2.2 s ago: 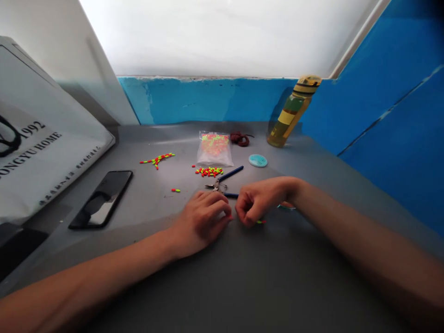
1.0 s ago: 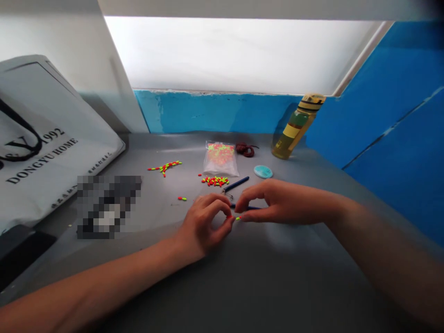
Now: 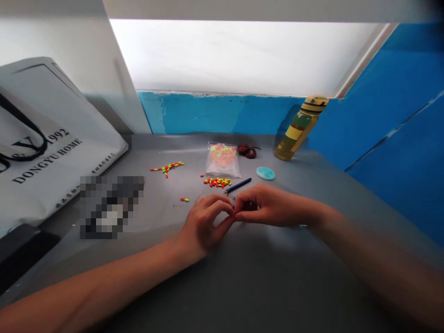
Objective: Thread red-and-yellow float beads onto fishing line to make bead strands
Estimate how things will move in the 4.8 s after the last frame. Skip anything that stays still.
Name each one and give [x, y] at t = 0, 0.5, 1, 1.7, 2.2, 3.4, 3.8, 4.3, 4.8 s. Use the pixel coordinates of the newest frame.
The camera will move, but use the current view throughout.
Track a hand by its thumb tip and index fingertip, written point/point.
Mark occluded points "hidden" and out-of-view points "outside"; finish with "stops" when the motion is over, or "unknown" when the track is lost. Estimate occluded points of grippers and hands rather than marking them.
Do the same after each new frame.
red-and-yellow bead strand: [241, 224] [241, 225] [247, 214] [250, 219] stops
left hand: [236, 217]/[233, 216] [239, 220]/[234, 219] [236, 215]/[232, 215] [220, 193]/[216, 191] [226, 202]/[222, 200] [215, 213]/[212, 217] [194, 211]/[190, 219] [181, 172]/[189, 156] [232, 195]/[236, 203]
right hand: [235, 221]/[240, 222] [238, 223]/[244, 225] [243, 211]/[248, 212] [260, 208]/[266, 206] [254, 209]/[264, 224] [246, 168]/[249, 174] [255, 159]/[258, 163] [250, 162]/[253, 169] [232, 189]/[231, 193]

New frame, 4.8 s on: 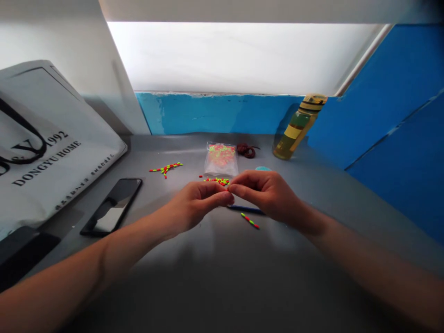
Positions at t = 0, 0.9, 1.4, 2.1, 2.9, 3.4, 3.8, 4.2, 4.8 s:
short red-and-yellow bead strand: hidden hidden hidden [196, 209] [199, 206] [204, 204] [209, 202] hidden hidden
left hand: [229, 195]/[233, 203] [219, 186]/[220, 201] [221, 188]/[217, 202] [217, 189]/[216, 202] [219, 191]/[222, 201] [218, 190]/[225, 201] [219, 192]/[225, 203] [218, 193]/[224, 203] [183, 196]/[176, 202]
right hand: [228, 189]/[228, 194] [223, 192]/[217, 190] [227, 184]/[219, 170] [252, 161]/[258, 172] [224, 192]/[222, 195] [234, 179]/[235, 185] [236, 175]/[238, 182] [238, 174]/[240, 181] [244, 178]/[242, 181]

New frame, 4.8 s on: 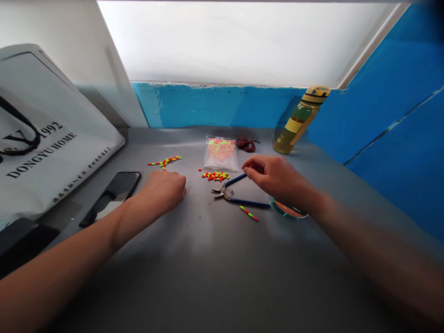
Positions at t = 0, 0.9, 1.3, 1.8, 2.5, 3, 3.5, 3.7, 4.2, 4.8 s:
red-and-yellow bead strand: [249, 214] [243, 210] [243, 223] [244, 223] [241, 219] [243, 221] [247, 227] [249, 229] [254, 236] [247, 214]
left hand: [182, 190]/[175, 196] [183, 191]/[182, 193] [231, 220]/[235, 220] [235, 224]/[239, 221] [230, 218]/[239, 214] [232, 221]/[231, 221] [214, 184]/[212, 185] [216, 186]/[214, 187] [220, 195]/[218, 194] [219, 193]/[218, 194]
right hand: [244, 172]/[241, 175] [248, 210]/[250, 214] [242, 226]/[243, 223] [238, 221]/[242, 221] [240, 222]/[243, 221] [239, 224]/[244, 223] [258, 242]/[258, 241] [251, 245]/[252, 243] [223, 194]/[226, 199] [242, 165]/[248, 174]

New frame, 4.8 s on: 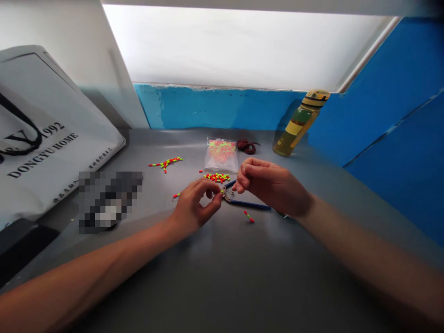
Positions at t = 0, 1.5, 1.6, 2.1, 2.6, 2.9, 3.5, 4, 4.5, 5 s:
left hand: [220, 195]/[219, 196] [219, 193]/[219, 192] [221, 194]/[221, 191] [216, 190]/[217, 189] [215, 192]/[216, 190] [219, 192]/[218, 190] [216, 183]/[219, 179] [216, 181]/[218, 179] [216, 182]/[219, 182] [208, 182]/[212, 182]
right hand: [243, 167]/[250, 176] [224, 191]/[226, 193] [224, 190]/[226, 194] [244, 163]/[244, 171] [228, 180]/[231, 185] [220, 192]/[219, 192] [231, 174]/[228, 180] [238, 165]/[238, 173] [240, 162]/[242, 168] [239, 163]/[243, 167]

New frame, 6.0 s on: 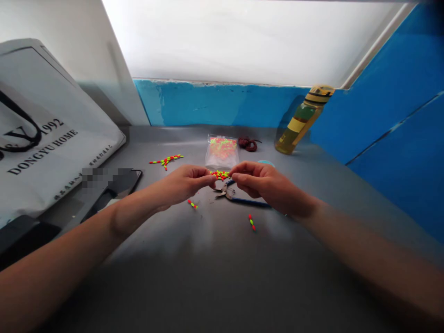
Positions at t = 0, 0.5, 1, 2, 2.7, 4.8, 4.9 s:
red-and-yellow bead strand: [252, 222] [252, 222] [252, 222] [252, 222] [252, 222] [241, 212] [242, 208]
short red-and-yellow bead strand: [193, 204] [185, 202] hidden hidden [180, 202] stops
left hand: [218, 176]/[215, 189] [195, 182]/[188, 191] [232, 187]/[238, 184] [228, 180]/[221, 191] [184, 175]/[191, 157] [234, 212]/[234, 212] [235, 211]/[234, 211]
right hand: [231, 175]/[232, 180] [246, 166]/[244, 167] [231, 175]/[226, 175] [229, 178]/[219, 174] [229, 178]/[222, 190] [225, 192]/[224, 208] [227, 194]/[224, 207]

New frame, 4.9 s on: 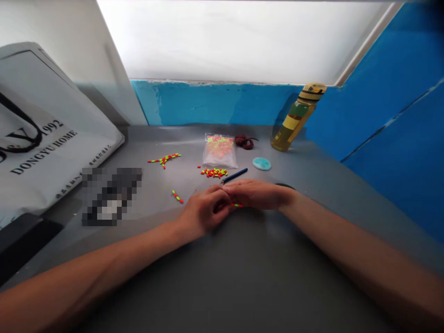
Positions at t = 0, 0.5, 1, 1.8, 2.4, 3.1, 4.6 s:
left hand: [231, 209]/[229, 209] [226, 205]/[225, 207] [210, 206]/[207, 210] [222, 197]/[224, 196] [175, 173]/[167, 182] [230, 208]/[229, 200] [219, 195]/[221, 194]
right hand: [222, 192]/[220, 205] [230, 202]/[228, 206] [233, 201]/[239, 205] [231, 201]/[233, 204] [235, 207]/[212, 194] [242, 205]/[212, 178] [232, 172]/[224, 185]

